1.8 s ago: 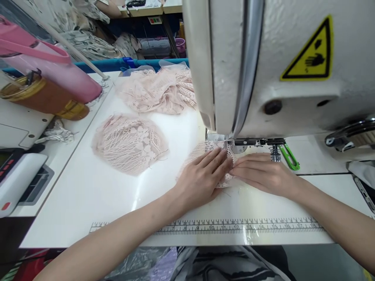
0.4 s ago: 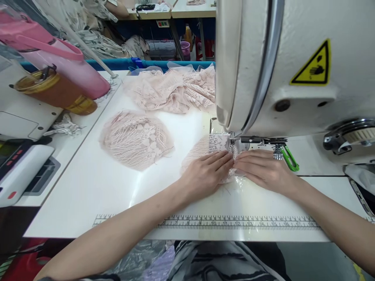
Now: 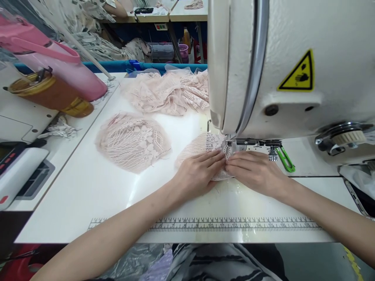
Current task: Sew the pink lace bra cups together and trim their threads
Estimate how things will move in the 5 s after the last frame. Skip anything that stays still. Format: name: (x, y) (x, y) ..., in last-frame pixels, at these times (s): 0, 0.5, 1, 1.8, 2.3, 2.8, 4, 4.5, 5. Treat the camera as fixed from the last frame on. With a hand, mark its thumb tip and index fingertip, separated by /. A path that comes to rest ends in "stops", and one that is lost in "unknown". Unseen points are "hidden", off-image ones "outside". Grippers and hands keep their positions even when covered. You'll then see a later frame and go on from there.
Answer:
pink lace bra cup: (205, 151) (205, 146) (206, 146) (210, 146) (210, 145) (208, 142) stops
left hand: (195, 170)/(203, 158) (190, 166)/(201, 153) (197, 167)/(202, 151) (202, 167)/(206, 151) (198, 168)/(207, 157) (190, 162)/(203, 154) (188, 164)/(202, 154) (193, 166)/(202, 152) (198, 167)/(204, 151)
right hand: (209, 168)/(200, 170) (208, 164)/(199, 166) (210, 163)/(201, 163) (218, 154)/(206, 153) (217, 155)/(208, 153) (214, 156)/(203, 159) (206, 163)/(198, 168) (208, 161)/(201, 165) (214, 158)/(205, 160)

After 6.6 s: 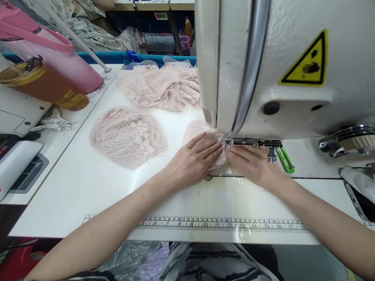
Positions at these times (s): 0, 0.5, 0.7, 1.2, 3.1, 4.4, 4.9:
right hand: (212, 155)/(202, 156) (206, 161)/(198, 163) stops

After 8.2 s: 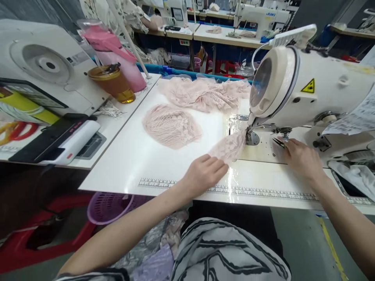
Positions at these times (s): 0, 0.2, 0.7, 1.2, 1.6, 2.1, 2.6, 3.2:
pink lace bra cup: (230, 148) (228, 149) (227, 150) (226, 150) (226, 150) (227, 150) (226, 149) (228, 118)
green thread snips: (282, 144) (279, 155) (248, 187) (237, 179) (237, 181) (236, 178) (241, 181) (291, 154)
left hand: (197, 164)/(200, 168) (197, 173)/(199, 176) (204, 188)/(203, 188) (205, 193)/(204, 193) (205, 192)/(203, 194) (205, 192)/(202, 194) (206, 195)/(203, 196) (301, 258)/(323, 269)
right hand: (263, 148)/(255, 139) (258, 155)/(252, 145) (226, 189)/(218, 178) (215, 183)/(214, 175) (216, 184)/(214, 177) (216, 182)/(215, 174) (219, 184)/(216, 176) (262, 157)/(263, 148)

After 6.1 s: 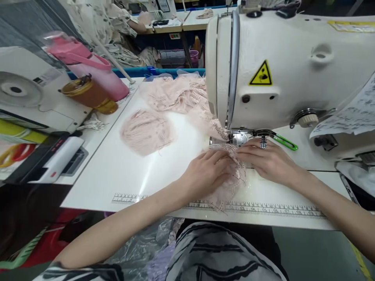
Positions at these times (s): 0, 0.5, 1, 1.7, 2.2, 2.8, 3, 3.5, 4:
pink lace bra cup: (223, 176) (217, 172) (219, 171) (214, 166) (213, 165) (211, 157) (211, 154) (214, 150) (214, 150)
left hand: (206, 171)/(208, 159) (194, 140)/(193, 134) (203, 158)/(208, 145) (201, 153)/(206, 143) (200, 153)/(205, 142) (180, 191)/(184, 184) (174, 171)/(179, 168) (187, 148)/(189, 158) (198, 153)/(206, 148)
right hand: (230, 152)/(212, 153) (220, 150)/(211, 151) (221, 152)/(207, 151) (223, 151)/(208, 150) (223, 151)/(208, 148) (228, 153)/(210, 155) (222, 160)/(208, 156) (214, 160)/(207, 155) (212, 158)/(205, 160)

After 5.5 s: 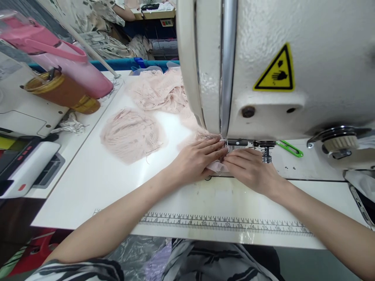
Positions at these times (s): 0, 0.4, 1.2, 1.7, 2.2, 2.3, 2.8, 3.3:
left hand: (190, 161)/(203, 149) (193, 161)/(202, 147) (193, 162)/(202, 148) (193, 164)/(204, 156) (191, 160)/(196, 158) (190, 160)/(194, 159) (190, 163)/(198, 150) (185, 163)/(197, 150)
right hand: (204, 162)/(200, 166) (207, 160)/(200, 162) (211, 154)/(205, 154) (215, 155)/(207, 154) (209, 158)/(199, 159) (208, 158)/(199, 156) (205, 160)/(198, 162) (199, 161)/(196, 166)

